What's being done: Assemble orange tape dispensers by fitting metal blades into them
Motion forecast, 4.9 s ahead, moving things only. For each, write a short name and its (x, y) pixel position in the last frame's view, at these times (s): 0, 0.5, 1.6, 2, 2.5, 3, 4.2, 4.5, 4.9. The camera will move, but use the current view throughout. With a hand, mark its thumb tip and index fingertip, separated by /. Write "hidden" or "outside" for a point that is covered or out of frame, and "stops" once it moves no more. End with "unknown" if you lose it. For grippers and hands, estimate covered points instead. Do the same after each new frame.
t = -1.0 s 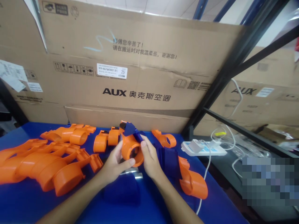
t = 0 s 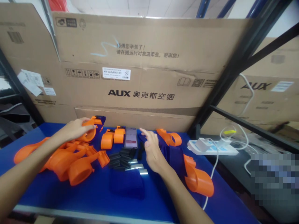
orange tape dispenser with blue side: (108, 140) (94, 138) stops
orange tape dispenser body: hidden hidden (84, 124) (131, 146) (137, 159) (122, 150) (122, 150) (124, 154) (125, 156)
metal blade: hidden hidden hidden hidden hidden (143, 168) (141, 147) (140, 139) (140, 138)
right hand: (146, 141)/(140, 128) (145, 141)/(137, 132) (145, 141)/(136, 134) (151, 133)/(147, 125) (149, 132)/(145, 133) (142, 168)/(141, 166) (142, 147)/(138, 145) (143, 140)/(142, 138) (143, 137)/(143, 138)

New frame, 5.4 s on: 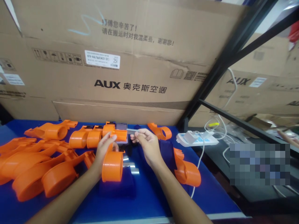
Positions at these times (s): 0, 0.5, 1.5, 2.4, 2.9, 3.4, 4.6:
orange tape dispenser body: (113, 157) (113, 157) (115, 158) (115, 161) (118, 162) (121, 163) (113, 158)
metal blade: (132, 132) (131, 133) (124, 132) (122, 133) (121, 133) hidden hidden
small black plastic piece: hidden hidden hidden hidden (131, 135) (124, 137) (119, 133)
left hand: (117, 134)/(115, 141) (116, 134)/(113, 143) (117, 135)/(117, 139) (119, 137)/(117, 144) (121, 138)/(121, 139) (124, 140)/(124, 137) (115, 132)/(118, 139)
right hand: (135, 132)/(137, 133) (134, 133)/(134, 135) (133, 135)/(131, 132) (130, 156)/(132, 146) (132, 141)/(132, 129) (127, 146)/(124, 132) (137, 137)/(133, 128)

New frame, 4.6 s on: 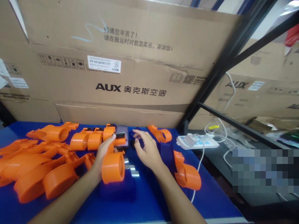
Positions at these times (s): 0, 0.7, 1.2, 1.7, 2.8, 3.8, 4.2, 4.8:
orange tape dispenser body: (114, 161) (113, 160) hidden hidden (120, 163) (120, 161) (125, 167) (121, 169)
small dark blue plastic cap: hidden hidden (141, 140) (133, 138) (129, 135) (135, 136) (128, 143) (129, 144)
right hand: (137, 140)/(133, 130) (140, 145)/(141, 142) (145, 142)/(140, 139) (135, 136)/(136, 135) (131, 138)/(131, 134) (133, 137)/(135, 139) (130, 142)/(130, 142) (131, 147)/(130, 147)

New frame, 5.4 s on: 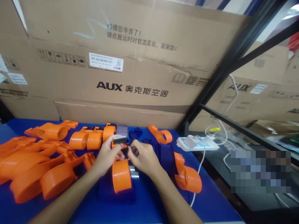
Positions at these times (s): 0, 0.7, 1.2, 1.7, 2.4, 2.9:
orange tape dispenser body: (121, 169) (121, 170) (121, 170) (119, 178) (121, 176) (113, 163)
small dark blue plastic cap: hidden hidden hidden (131, 140) (127, 145) (113, 133)
left hand: (124, 143)/(122, 137) (124, 145)/(123, 138) (124, 146)/(123, 137) (126, 146)/(121, 133) (132, 149)/(133, 139) (113, 132)/(126, 133)
right hand: (130, 147)/(132, 152) (131, 149)/(133, 152) (131, 149)/(132, 151) (134, 141)/(132, 136) (130, 141)/(134, 138) (131, 144)/(131, 148)

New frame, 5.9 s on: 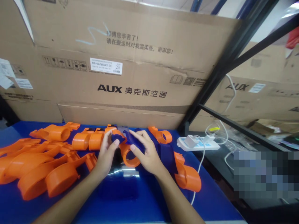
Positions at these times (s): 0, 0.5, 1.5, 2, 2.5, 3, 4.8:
orange tape dispenser body: (126, 149) (128, 151) (127, 149) (122, 144) (121, 144) (125, 143) (68, 131)
small dark blue plastic cap: (115, 138) (117, 140) (116, 144) hidden hidden hidden hidden
dark blue plastic side cover: (135, 141) (136, 142) (134, 143) (130, 147) (129, 147) (136, 132) hidden
left hand: (119, 138)/(115, 130) (120, 140)/(117, 130) (117, 143)/(116, 127) (122, 142)/(116, 132) (120, 142)/(116, 131) (128, 151)/(125, 133) (80, 124)/(72, 125)
right hand: (131, 144)/(130, 130) (131, 142)/(130, 131) (128, 148)/(129, 134) (126, 153)/(127, 136) (125, 152)/(127, 134) (138, 138)/(130, 132) (135, 138)/(131, 137)

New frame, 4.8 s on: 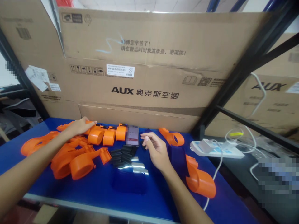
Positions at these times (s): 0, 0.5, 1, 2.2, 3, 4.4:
orange tape dispenser body: hidden (73, 127) (78, 121) (127, 150) (121, 150) (123, 154)
metal blade: hidden hidden hidden hidden (138, 144) (142, 134)
left hand: (96, 122)/(89, 123) (87, 124)/(82, 122) (86, 116)/(83, 113) (128, 137)/(131, 141) (123, 133)/(123, 138) (126, 135)/(127, 140)
right hand: (145, 136)/(141, 136) (150, 134)/(144, 137) (150, 135)/(143, 138) (145, 135)/(140, 132) (142, 145)/(142, 147) (145, 135)/(146, 136)

